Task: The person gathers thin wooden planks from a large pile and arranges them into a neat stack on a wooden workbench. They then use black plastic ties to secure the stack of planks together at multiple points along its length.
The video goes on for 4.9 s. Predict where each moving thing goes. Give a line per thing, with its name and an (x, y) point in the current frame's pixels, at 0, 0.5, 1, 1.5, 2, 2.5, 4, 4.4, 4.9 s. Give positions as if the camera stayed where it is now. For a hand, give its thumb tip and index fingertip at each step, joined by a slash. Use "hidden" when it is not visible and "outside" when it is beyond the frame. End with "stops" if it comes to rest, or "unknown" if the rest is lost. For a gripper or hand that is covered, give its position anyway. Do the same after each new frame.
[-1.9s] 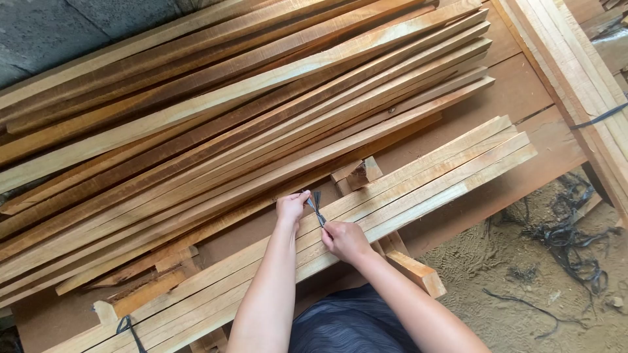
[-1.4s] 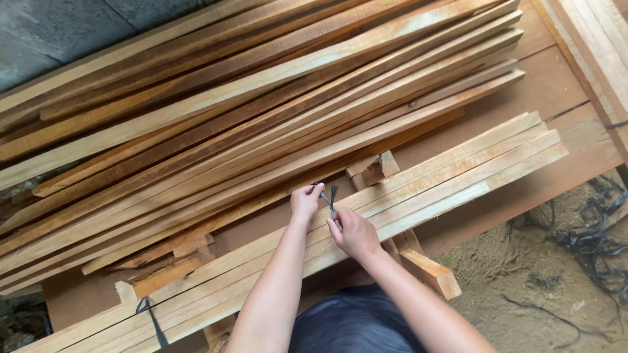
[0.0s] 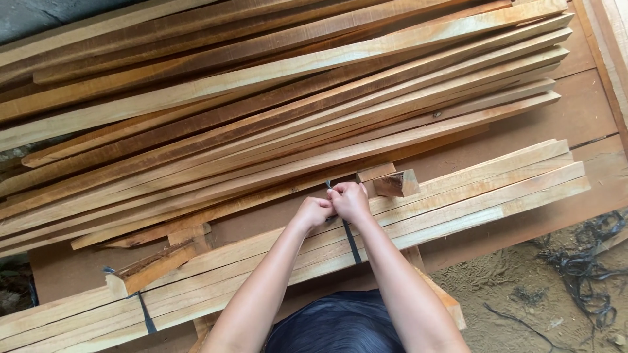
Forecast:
tied bundle of thin wooden planks: (280, 261) (280, 261) (280, 261) (280, 261) (281, 261) (281, 270) (290, 310) stops
black plastic tie: (343, 221) (343, 218) (347, 224) (347, 221) (383, 311) stops
left hand: (338, 210)/(334, 214) (337, 203)/(338, 204) (337, 208)/(336, 212) (340, 208)/(338, 212) (286, 247)/(273, 224) (286, 267)/(271, 241) (289, 330)/(271, 303) stops
right hand: (330, 190)/(330, 194) (332, 193)/(335, 192) (329, 181)/(329, 182) (329, 178)/(328, 180) (293, 246)/(307, 222) (292, 267)/(309, 227) (319, 327)/(330, 290) (319, 330)/(335, 281) (316, 331)/(331, 292)

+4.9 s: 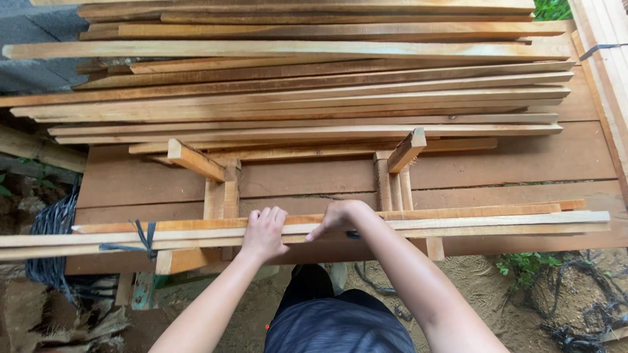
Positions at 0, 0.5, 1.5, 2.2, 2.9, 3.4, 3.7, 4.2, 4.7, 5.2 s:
tied bundle of thin wooden planks: (292, 229) (290, 227) (285, 225) (287, 226) (287, 227) (279, 230) (277, 231) (265, 230) (238, 234) (235, 242)
left hand: (287, 248)/(280, 219) (291, 243)/(284, 211) (399, 199)/(386, 210) (399, 206)/(378, 215) (305, 206)/(299, 219) (298, 203)/(291, 214) (300, 204)/(294, 213) (292, 203)/(290, 208) (205, 193)/(200, 184) (130, 249)/(140, 263)
right hand: (311, 244)/(330, 230) (308, 237)/(323, 210) (399, 209)/(381, 212) (398, 212)/(386, 217) (308, 203)/(323, 201) (318, 204)/(328, 220) (313, 202)/(323, 217) (305, 207)/(313, 215) (236, 217)/(243, 212) (138, 236)/(155, 231)

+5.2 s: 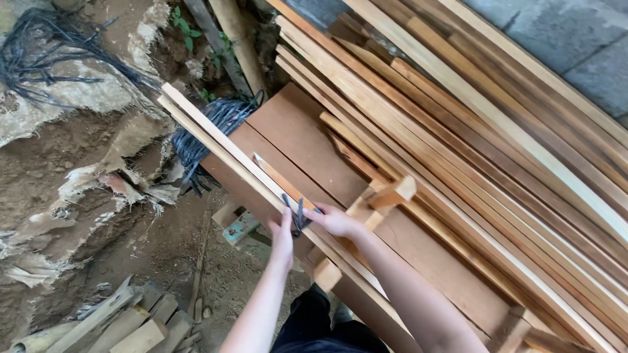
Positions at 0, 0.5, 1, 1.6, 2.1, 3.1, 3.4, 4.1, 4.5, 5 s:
tied bundle of thin wooden planks: (363, 279) (362, 278) (362, 275) (395, 306) (392, 305) (399, 295) (407, 296) (413, 297) stops
left hand: (285, 209)/(270, 216) (294, 216)/(293, 211) (297, 212)/(306, 210) (412, 327)/(425, 290) (413, 348)/(438, 318) (415, 334)/(439, 311) (414, 332)/(438, 314) (430, 326)/(438, 298) (497, 345)/(490, 313) (515, 347)/(481, 330)
right hand: (304, 211)/(306, 207) (302, 209)/(308, 201) (308, 200)/(310, 195) (440, 321)/(440, 323) (424, 299)/(421, 306) (417, 286)/(406, 299) (426, 283)/(429, 295) (442, 291)/(448, 291) outside outside

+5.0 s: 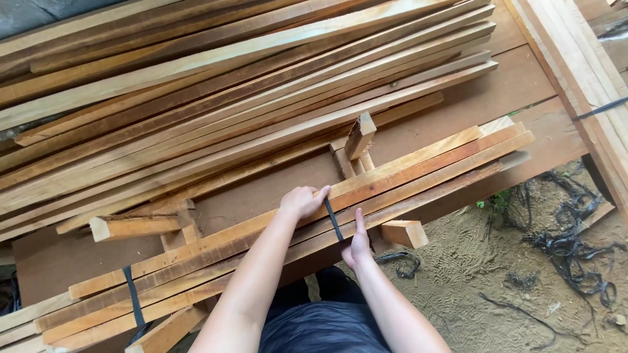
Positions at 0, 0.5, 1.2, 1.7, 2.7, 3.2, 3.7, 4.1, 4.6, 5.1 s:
tied bundle of thin wooden planks: (255, 247) (255, 247) (242, 260) (236, 260) (195, 270) (192, 266) (185, 272) (185, 268) (190, 275) (243, 252)
left hand: (328, 188)/(318, 199) (324, 188)/(316, 195) (271, 278)/(265, 241) (267, 273)/(266, 244) outside (95, 328)/(123, 319) (95, 331)/(123, 315) (104, 319)/(132, 320) (154, 285)/(153, 265) (271, 232)/(259, 218)
right hand: (359, 210)/(345, 208) (357, 208)/(350, 217) (257, 232)/(269, 213) (234, 235)/(269, 224) (116, 286)/(126, 260) (89, 289)/(135, 263) (89, 301)/(133, 274) (87, 292)/(95, 273) (270, 228)/(273, 217) (276, 228)/(294, 207)

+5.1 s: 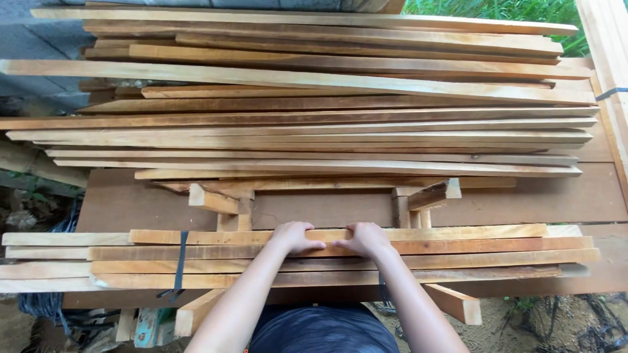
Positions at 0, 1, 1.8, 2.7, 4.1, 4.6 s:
tied bundle of thin wooden planks: (299, 257) (307, 259) (308, 284) (304, 288) (320, 290) (281, 285)
left hand: (324, 247)/(313, 229) (329, 252)/(309, 244) (314, 295)/(303, 260) (339, 269)/(310, 271) (389, 284)/(388, 268) (261, 288)/(271, 293)
right hand: (331, 245)/(350, 231) (336, 246)/(351, 240) (346, 298)/(359, 261) (363, 308)/(365, 295) (387, 294)/(380, 303) (281, 287)/(298, 270)

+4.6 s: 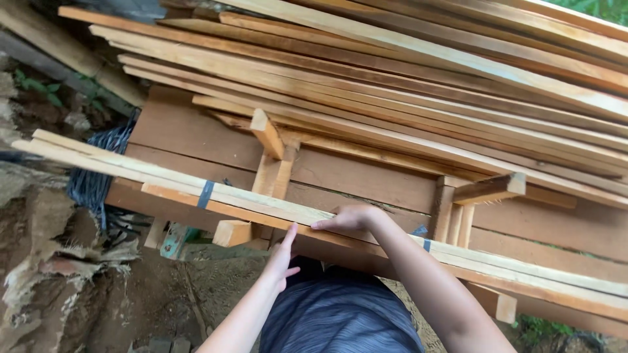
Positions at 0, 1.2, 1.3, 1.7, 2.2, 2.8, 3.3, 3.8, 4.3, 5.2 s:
tied bundle of thin wooden planks: (314, 226) (312, 226) (313, 228) (314, 230) (317, 233) (315, 211) (320, 211) (331, 218) (336, 219) (338, 218)
left hand: (291, 227)/(296, 237) (302, 216)/(307, 218) (301, 215)/(308, 218) (302, 214)/(312, 219) (302, 215)/(309, 222) (303, 210)/(307, 222) (335, 229)/(334, 245) (356, 226)/(343, 193) (359, 228)/(348, 195) (430, 278)/(452, 217)
right hand: (313, 228)/(327, 222) (311, 205)/(319, 223) (311, 209)/(322, 223) (317, 202)/(323, 217) (320, 211)/(329, 234) (324, 197)/(347, 199) (331, 201)/(345, 190) (372, 231)/(401, 207) (377, 232)/(404, 209) (458, 260)/(425, 251)

